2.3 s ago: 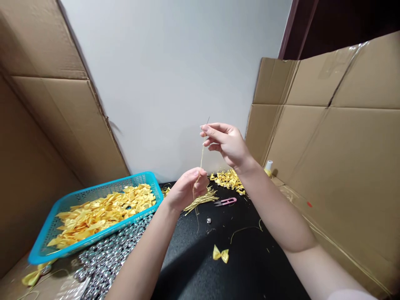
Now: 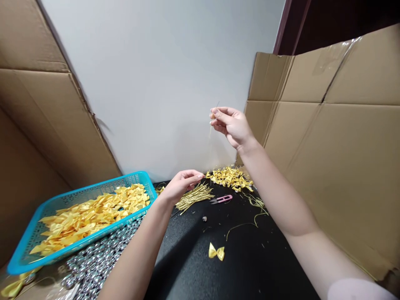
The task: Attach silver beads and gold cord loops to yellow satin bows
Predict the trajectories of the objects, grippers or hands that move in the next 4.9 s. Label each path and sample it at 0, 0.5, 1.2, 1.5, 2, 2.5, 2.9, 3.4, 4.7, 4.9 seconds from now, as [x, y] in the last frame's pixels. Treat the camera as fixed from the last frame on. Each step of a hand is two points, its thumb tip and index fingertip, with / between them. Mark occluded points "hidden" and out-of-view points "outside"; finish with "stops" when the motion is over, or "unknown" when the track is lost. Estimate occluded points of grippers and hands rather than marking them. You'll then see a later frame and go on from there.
needle with yellow thread: [209, 142] [208, 136] [196, 139] [187, 149] [197, 158] [198, 163] [200, 165] [205, 171] [200, 170] [201, 170]
left hand: [204, 177]/[202, 180] [204, 179]/[202, 183] [187, 163]/[185, 159] [187, 162]/[188, 163] [191, 187]/[190, 192] [194, 165]/[196, 164] [201, 169]/[202, 175] [204, 186]/[202, 193] [198, 167]/[196, 173] [198, 167]/[197, 173]
right hand: [209, 106]/[213, 113] [205, 108]/[209, 114] [192, 122]/[194, 127] [182, 131]/[184, 135] [199, 136]/[199, 139] [198, 159]/[198, 162] [200, 155]/[200, 157] [205, 149]/[204, 153] [196, 158]/[197, 161] [197, 156]/[198, 160]

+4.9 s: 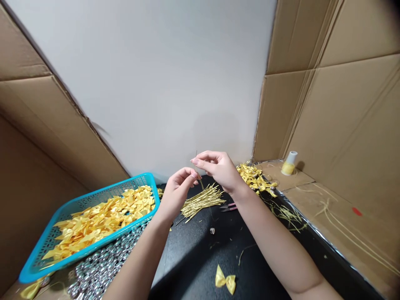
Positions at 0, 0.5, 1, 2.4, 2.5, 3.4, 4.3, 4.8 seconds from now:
needle with yellow thread: [199, 178] [205, 173] [209, 173] [181, 174] [174, 175] [107, 193] [123, 197] [123, 197]
left hand: [197, 173]/[197, 180] [207, 182]/[205, 188] [211, 188]/[207, 194] [179, 171]/[183, 173] [168, 165]/[172, 167] [17, 168]/[20, 166] [51, 162]/[57, 160] [60, 162]/[69, 159]
right hand: [191, 161]/[193, 165] [199, 153]/[200, 157] [207, 146]/[209, 150] [172, 182]/[177, 182] [173, 183]/[179, 184] [179, 213]/[184, 215] [174, 229]/[171, 231] [152, 230]/[146, 231]

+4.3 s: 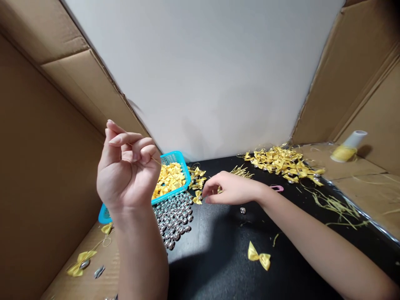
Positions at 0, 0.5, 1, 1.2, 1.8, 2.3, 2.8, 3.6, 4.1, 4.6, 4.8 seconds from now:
needle with yellow thread: [164, 167] [163, 167] [165, 167] [164, 167] [156, 166] [154, 164] [159, 164] [135, 171] [151, 167] [158, 168] [156, 167]
left hand: [103, 129]/[107, 125] [109, 128]/[117, 124] [118, 127]/[123, 124] [114, 128]/[120, 124] [104, 130]/[109, 128] [98, 129]/[103, 127] [105, 127]/[113, 126] [56, 131]/[63, 133] [84, 126]/[96, 125] [94, 124]/[108, 124] [93, 125]/[106, 124]
right hand: [208, 202]/[205, 203] [189, 200]/[184, 200] [189, 204]/[185, 207] [192, 204]/[186, 206] [195, 218]/[191, 220] [199, 194]/[189, 191] [184, 198]/[184, 198] [192, 200]/[196, 201] [184, 208]/[183, 198] [183, 201]/[182, 205] [184, 200]/[183, 203]

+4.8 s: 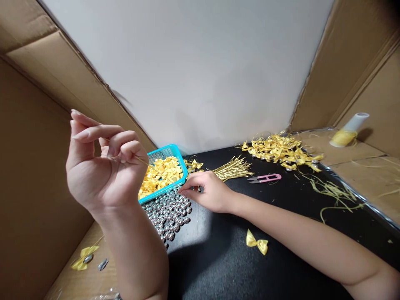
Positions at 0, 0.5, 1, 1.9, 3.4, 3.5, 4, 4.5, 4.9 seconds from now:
needle with yellow thread: [145, 162] [139, 157] [130, 161] [125, 164] [136, 157] [138, 158] [176, 157] [170, 160] [172, 162]
left hand: [65, 118]/[76, 116] [80, 123]/[81, 117] [57, 122]/[54, 116] [36, 122]/[44, 123] [75, 123]/[67, 115] [73, 122]/[70, 114] [152, 120]/[150, 114] [131, 130]/[130, 128] [136, 129]/[132, 129]
right hand: [180, 194]/[179, 197] [186, 190]/[190, 195] [186, 190]/[193, 194] [193, 197]/[193, 202] [198, 193]/[195, 199] [199, 193]/[195, 197] [187, 171]/[188, 188] [201, 182]/[206, 196] [201, 186]/[201, 199]

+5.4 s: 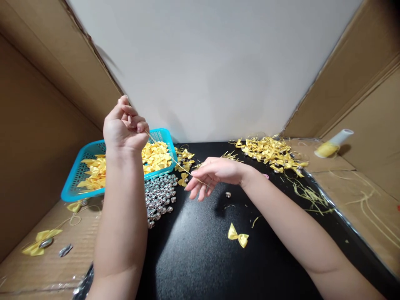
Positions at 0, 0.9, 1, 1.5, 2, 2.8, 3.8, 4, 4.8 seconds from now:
needle with yellow thread: [164, 150] [156, 145] [157, 145] [159, 144] [161, 144] [189, 152] [206, 143] [190, 141] [173, 147]
left hand: [125, 100]/[120, 94] [124, 100]/[119, 97] [121, 100]/[117, 96] [115, 96]/[107, 91] [115, 94]/[111, 91] [151, 93]/[150, 91] [182, 100]/[185, 101] [158, 90]/[157, 89] [186, 120]/[185, 125]
right hand: [189, 177]/[188, 192] [194, 195]/[194, 200] [197, 196]/[198, 199] [205, 194]/[205, 193] [207, 191]/[211, 189] [225, 126]/[225, 144] [223, 127]/[221, 130] [207, 144]/[207, 150] [167, 177]/[173, 180]

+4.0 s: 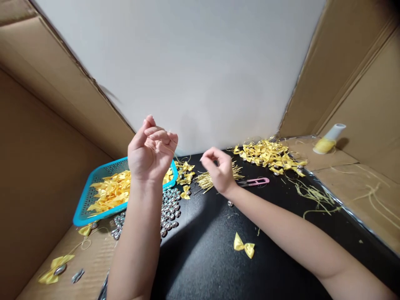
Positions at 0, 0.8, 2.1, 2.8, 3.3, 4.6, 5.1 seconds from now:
needle with yellow thread: [184, 157] [169, 164] [171, 153] [167, 151] [178, 151] [169, 161] [176, 155]
left hand: [151, 117]/[149, 119] [178, 139]/[179, 142] [165, 125]/[166, 127] [164, 124]/[166, 124] [179, 127]/[181, 130] [147, 117]/[147, 119] [149, 117]/[149, 119]
right hand: [201, 157]/[202, 162] [167, 192]/[173, 195] [179, 177]/[174, 174] [181, 175]/[183, 170] [183, 168]/[185, 171] [179, 184]/[177, 193] [199, 150]/[192, 153]

